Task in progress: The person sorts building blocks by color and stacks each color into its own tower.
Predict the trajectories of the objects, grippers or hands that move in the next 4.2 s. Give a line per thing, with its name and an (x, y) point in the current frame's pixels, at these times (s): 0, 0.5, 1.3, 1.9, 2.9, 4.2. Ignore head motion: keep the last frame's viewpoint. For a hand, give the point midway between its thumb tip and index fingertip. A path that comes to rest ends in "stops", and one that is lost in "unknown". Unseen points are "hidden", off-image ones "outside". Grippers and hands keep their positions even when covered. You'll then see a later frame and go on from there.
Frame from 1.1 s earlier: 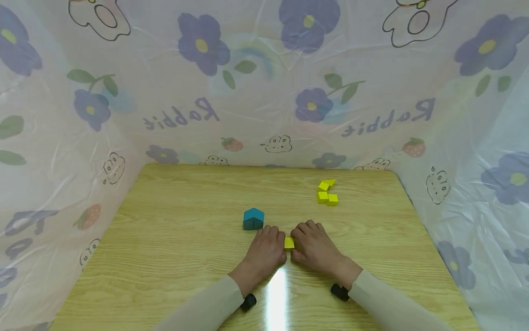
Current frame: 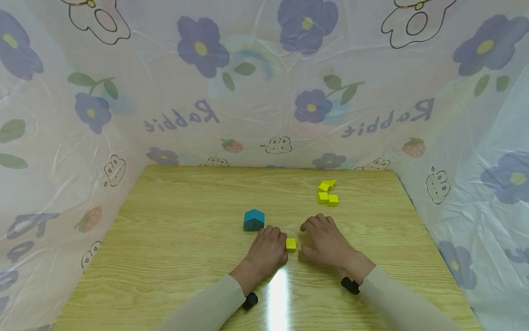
yellow cube block: (333, 200) (333, 200) (333, 200) (334, 200) (334, 206) (307, 240)
right hand: (306, 239) (337, 204) (340, 200) (342, 202) (342, 208) (314, 240)

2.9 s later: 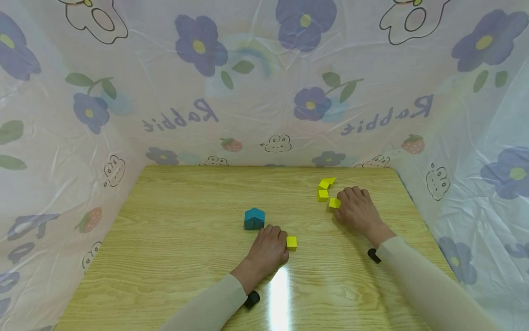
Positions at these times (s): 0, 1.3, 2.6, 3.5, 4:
yellow cube block: (334, 204) (307, 238) (303, 242) stops
right hand: (342, 206) (314, 238) (308, 241) (332, 197) (330, 198)

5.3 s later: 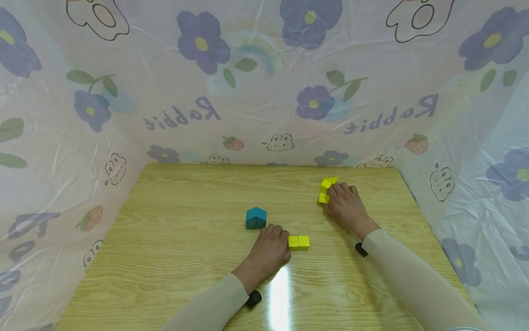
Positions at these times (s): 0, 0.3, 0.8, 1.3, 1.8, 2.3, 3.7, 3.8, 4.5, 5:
yellow cube block: (324, 199) (323, 200) (320, 203) (311, 211) (299, 230) (296, 238) stops
right hand: (332, 200) (331, 202) (327, 205) (318, 213) (305, 232) (302, 239) (307, 218) (315, 206) (334, 189) (331, 192)

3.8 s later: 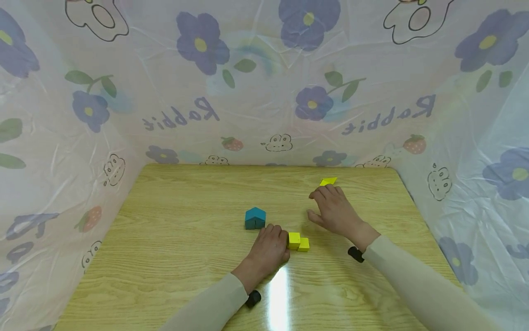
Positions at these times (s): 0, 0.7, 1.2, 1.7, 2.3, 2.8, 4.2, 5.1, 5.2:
yellow cube block: (324, 183) (324, 186) (324, 186) (322, 190) (320, 193) (319, 196) (306, 240) stops
right hand: (314, 206) (332, 189) (330, 192) (329, 193) (328, 195) (326, 197) (312, 241) stops

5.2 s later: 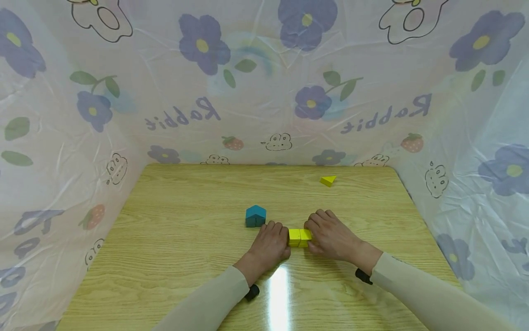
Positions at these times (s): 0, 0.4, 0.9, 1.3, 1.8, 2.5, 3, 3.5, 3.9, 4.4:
yellow triangular block: (328, 180) (328, 180) (328, 180) (328, 180) (328, 180) (328, 180) (327, 181) (325, 181) (325, 184) (312, 198)
right hand: (311, 236) (311, 236) (311, 236) (310, 234) (314, 224) (333, 192) (338, 183) (336, 183) (337, 186) (321, 200)

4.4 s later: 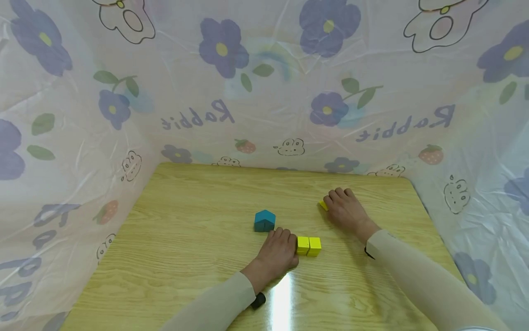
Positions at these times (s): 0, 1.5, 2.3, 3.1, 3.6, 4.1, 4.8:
yellow triangular block: (324, 205) (319, 213) (324, 212) (323, 213) (318, 217) (312, 233) (309, 240)
right hand: (333, 208) (326, 217) (329, 213) (331, 213) (326, 219) (320, 234) (316, 240)

